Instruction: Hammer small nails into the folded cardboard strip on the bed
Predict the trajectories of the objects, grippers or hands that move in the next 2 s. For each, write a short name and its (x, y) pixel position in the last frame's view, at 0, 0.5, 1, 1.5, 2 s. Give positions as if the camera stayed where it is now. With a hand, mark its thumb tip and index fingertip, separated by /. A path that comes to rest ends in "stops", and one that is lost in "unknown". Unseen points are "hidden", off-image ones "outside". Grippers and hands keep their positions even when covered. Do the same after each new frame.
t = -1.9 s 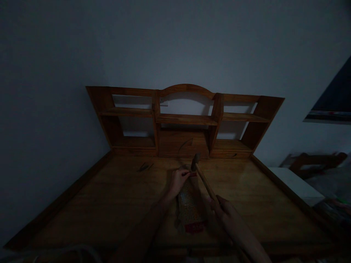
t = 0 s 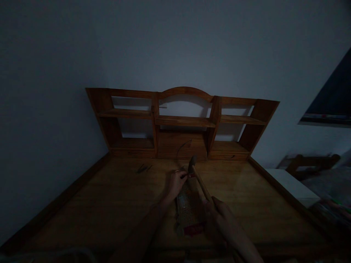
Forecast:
right hand: (206, 198)/(203, 200) (206, 198)/(206, 197) (206, 199)/(204, 203) (208, 200)/(206, 201) (215, 195)/(211, 204)

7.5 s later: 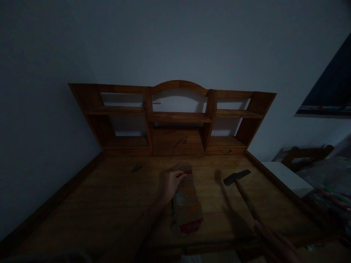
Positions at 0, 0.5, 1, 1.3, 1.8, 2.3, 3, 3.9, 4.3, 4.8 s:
wooden-handled hammer: hidden hidden (245, 193) (223, 182) (201, 184) stops

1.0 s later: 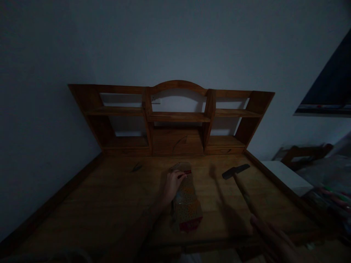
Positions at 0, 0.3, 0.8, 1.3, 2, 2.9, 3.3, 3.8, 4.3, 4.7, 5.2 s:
wooden-handled hammer: (243, 192) (222, 181) (200, 184) (198, 186) (199, 184) stops
right hand: (259, 219)/(252, 218) (231, 205)/(227, 206) (204, 202)/(205, 200) (205, 205)/(208, 202) (208, 202)/(206, 200) (206, 203)/(207, 202) (207, 202)/(208, 200) (206, 202)/(206, 200) (204, 204)/(207, 202) (206, 202)/(207, 200) (207, 202)/(208, 201)

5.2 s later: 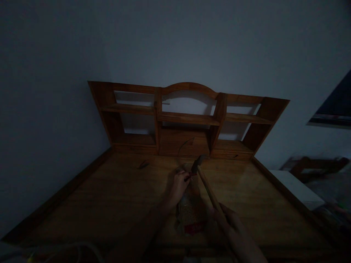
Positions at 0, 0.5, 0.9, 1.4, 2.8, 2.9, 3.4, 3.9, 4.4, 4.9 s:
right hand: (215, 206)/(215, 205) (215, 206)/(214, 204) (211, 206)/(210, 204) (209, 206)/(208, 204) (217, 199)/(213, 199) (217, 197)/(212, 198) (216, 197)/(215, 197) (211, 197)/(209, 196) (210, 200)/(209, 199) (208, 197)/(206, 197)

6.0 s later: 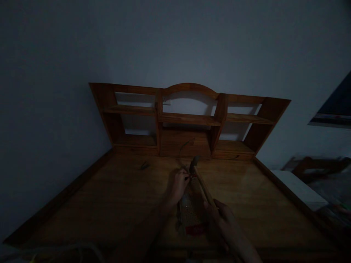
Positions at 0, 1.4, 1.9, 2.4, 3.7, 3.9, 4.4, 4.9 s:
wooden-handled hammer: (203, 186) (240, 190) (236, 190) (238, 192) stops
small nail: hidden hidden hidden hidden (185, 170) (188, 173) (191, 177) (191, 179)
right hand: (207, 201)/(206, 202) (243, 215)/(236, 209) (242, 222)/(241, 208) stops

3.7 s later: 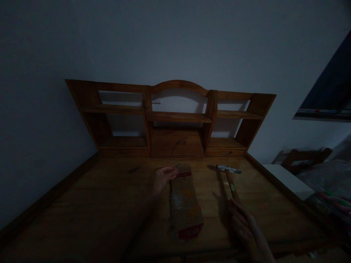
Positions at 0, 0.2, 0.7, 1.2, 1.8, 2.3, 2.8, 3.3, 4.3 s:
wooden-handled hammer: (233, 188) (232, 188) (231, 188) (231, 189) (231, 189) (230, 190) (230, 187) (208, 190) (203, 192)
small nail: (177, 169) (180, 172) (183, 176) (184, 178) stops
left hand: (177, 171)/(175, 170) (182, 173)/(180, 174) (184, 177)/(183, 176) (184, 179)/(185, 180) (185, 180)/(187, 181) stops
right hand: (234, 215)/(233, 202) (235, 216)/(233, 202) (234, 216)/(233, 202) (234, 216)/(233, 203) (234, 215)/(231, 201) (233, 216)/(232, 203) (231, 208)/(229, 210) (218, 219)/(218, 214) (213, 220)/(212, 214)

